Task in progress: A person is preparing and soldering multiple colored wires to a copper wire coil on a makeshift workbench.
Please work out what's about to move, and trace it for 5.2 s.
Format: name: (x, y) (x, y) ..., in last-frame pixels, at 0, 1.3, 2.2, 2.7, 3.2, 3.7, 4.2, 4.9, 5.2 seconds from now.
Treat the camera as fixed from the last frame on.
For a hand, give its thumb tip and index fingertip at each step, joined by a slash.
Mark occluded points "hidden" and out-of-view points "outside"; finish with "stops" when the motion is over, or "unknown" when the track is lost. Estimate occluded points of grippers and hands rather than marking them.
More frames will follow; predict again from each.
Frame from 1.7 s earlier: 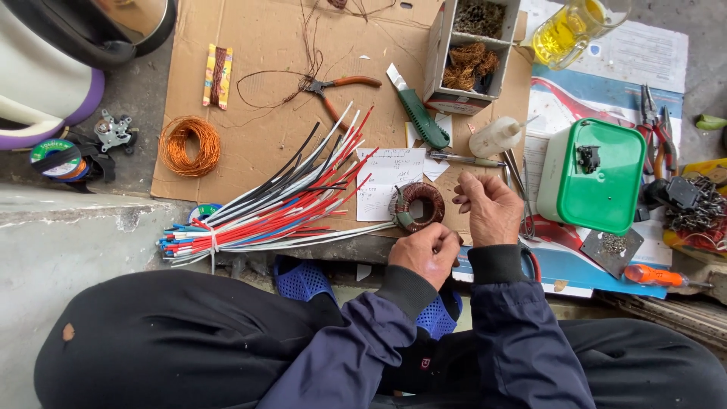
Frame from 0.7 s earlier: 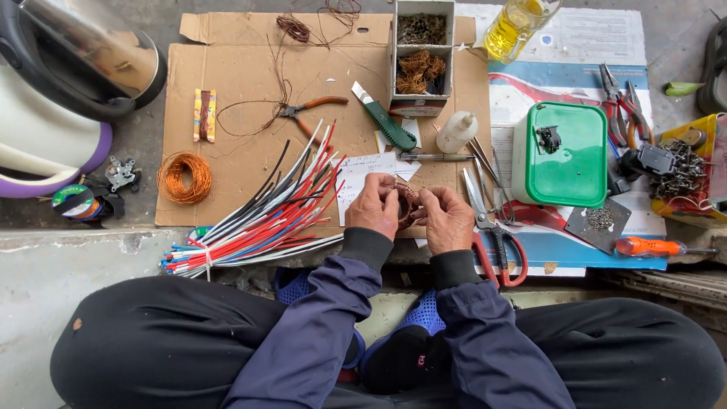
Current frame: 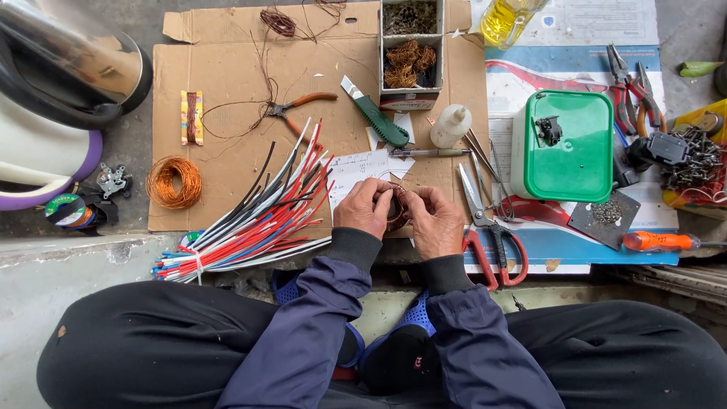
tied bundle of colored wire sleeves: (252, 223) (252, 223) (252, 223) (252, 223) (252, 223) (252, 223) (247, 227) (177, 57) (174, 94)
left hand: (389, 191)/(389, 191) (365, 156)/(360, 178) (377, 173)/(380, 137) (344, 192)/(350, 199) (359, 223)/(340, 208) (296, 239)/(301, 242) (255, 237)/(264, 250) (159, 54)/(136, 54) (394, 149)/(376, 124)
right hand: (408, 194)/(406, 195) (725, 241)/(693, 275) (445, 247)/(446, 232) (464, 255)/(461, 237) (507, 261)/(521, 236) (718, 210)/(711, 184) (559, 240)/(559, 214) (656, 210)/(639, 207) (611, 169)/(611, 164)

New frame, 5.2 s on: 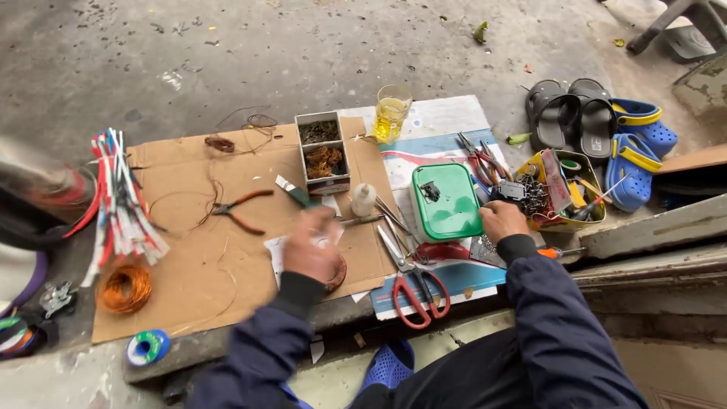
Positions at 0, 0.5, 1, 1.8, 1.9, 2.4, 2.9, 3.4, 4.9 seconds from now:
ring-shaped copper-wound coil: (336, 273) (336, 273) (336, 273) (325, 275) (326, 275) (365, 270) (324, 283) (311, 284) (315, 284)
plastic box with green lid: (445, 201) (447, 205) (430, 216) (223, 279) (235, 283) (301, 273) (307, 265) (301, 270) (301, 270)
left hand: (316, 219)/(299, 202) (428, 220)/(414, 206) (404, 240)/(384, 215) (202, 319)/(179, 313) (212, 319)/(192, 313) (273, 299)/(258, 287) (282, 294)/(272, 286) (264, 299)/(255, 286) (234, 291)/(219, 287)
right hand: (480, 209)/(482, 206) (474, 210)/(475, 207) (467, 220)/(470, 212) (304, 300)/(343, 260) (307, 298)/(344, 257) (335, 291)/(379, 257) (303, 309)/(333, 263) (298, 314)/(325, 255) (339, 245)/(350, 247)

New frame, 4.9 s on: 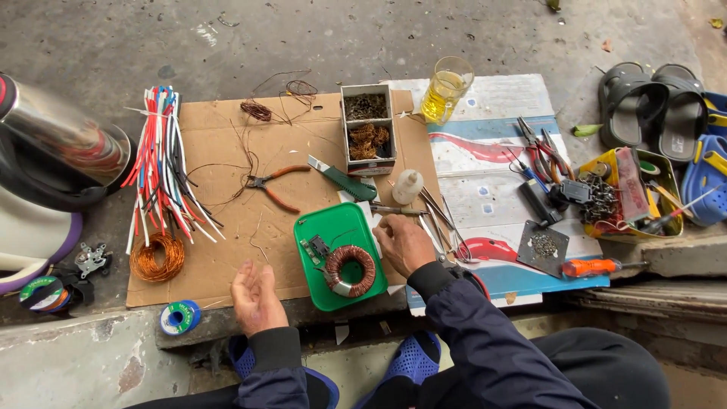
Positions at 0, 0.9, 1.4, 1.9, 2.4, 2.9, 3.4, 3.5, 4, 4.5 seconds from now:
green utility knife: (343, 181) (351, 180) (365, 297) (380, 312) (402, 275) (391, 245) (389, 243) (390, 243) (400, 273) (388, 296)
left hand: (265, 270)/(249, 263) (271, 270)/(259, 258) (352, 266)/(363, 260) (323, 270)/(334, 269) (344, 243)/(339, 215) (354, 221)/(353, 229) (360, 244)/(360, 228) (360, 246)/(360, 231) (358, 242)/(356, 240) (361, 243)/(358, 242)
right hand: (374, 231)/(384, 233) (367, 207)/(367, 184) (393, 321)/(367, 300) (371, 299)/(365, 315) (384, 264)/(386, 265) (363, 237)/(371, 241) (363, 232)/(369, 242) (363, 233)/(370, 241) (393, 237)/(383, 238) (371, 259)/(362, 240)

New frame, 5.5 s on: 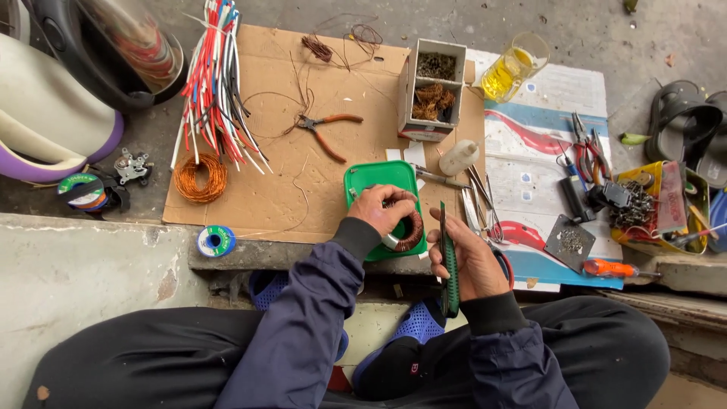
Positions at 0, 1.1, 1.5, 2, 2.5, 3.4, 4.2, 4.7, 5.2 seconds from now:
green utility knife: (449, 261) (437, 256) (442, 253) (447, 255) (459, 239) (464, 238) (431, 258) (443, 252) (440, 254)
right hand: (445, 223)/(429, 210) (430, 214)/(422, 199) (439, 208)/(424, 197) (437, 211)/(428, 196) (436, 212)/(427, 190) (449, 207)/(435, 191) (427, 209)/(420, 200) (438, 206)/(421, 199) (434, 206)/(422, 199)

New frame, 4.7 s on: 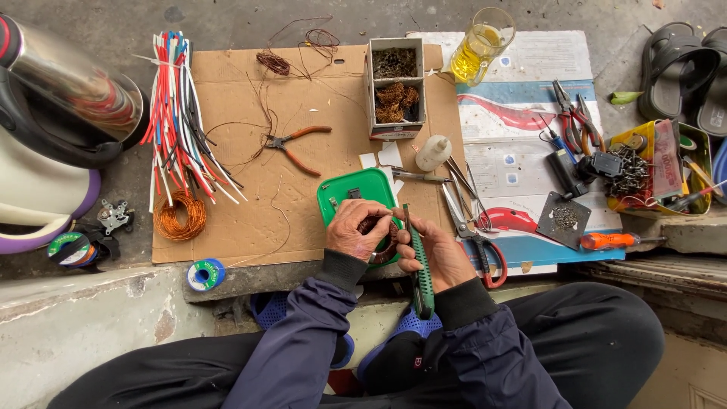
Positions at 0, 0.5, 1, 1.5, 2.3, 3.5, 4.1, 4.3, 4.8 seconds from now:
green utility knife: (418, 264) (414, 267) (439, 263) (423, 270) (423, 265) (423, 215) (456, 270) (454, 256) (433, 227)
right hand: (407, 219)/(392, 211) (401, 221)/(391, 212) (424, 217)/(410, 212) (400, 215)/(400, 206) (400, 205)/(399, 197) (394, 210)/(386, 195) (447, 217)/(439, 228) (451, 210)/(438, 212) (421, 231)/(409, 209)

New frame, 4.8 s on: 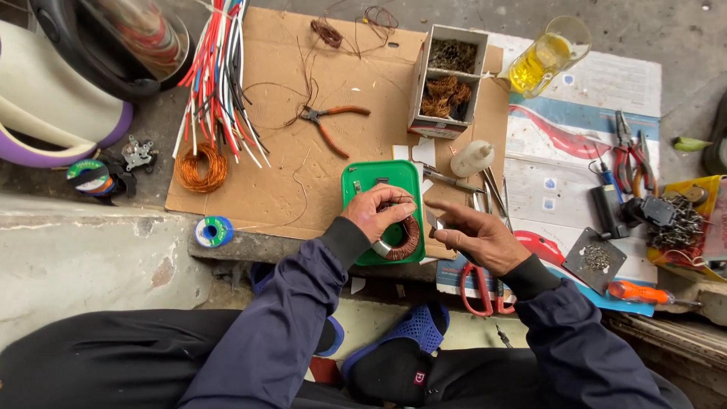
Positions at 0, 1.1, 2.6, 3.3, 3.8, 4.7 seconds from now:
green utility knife: (452, 231) (440, 222) (436, 277) (428, 271) (424, 269) (422, 367)
left hand: (413, 209)/(411, 205) (413, 213)/(409, 212) (409, 210)/(407, 206) (408, 208)/(406, 207) (408, 207)/(407, 208) (396, 211)/(392, 200)
right hand: (438, 233)/(430, 207) (431, 233)/(420, 203) (437, 229)/(433, 219) (407, 212)/(412, 208) (412, 213)/(414, 210) (414, 319)/(412, 321)

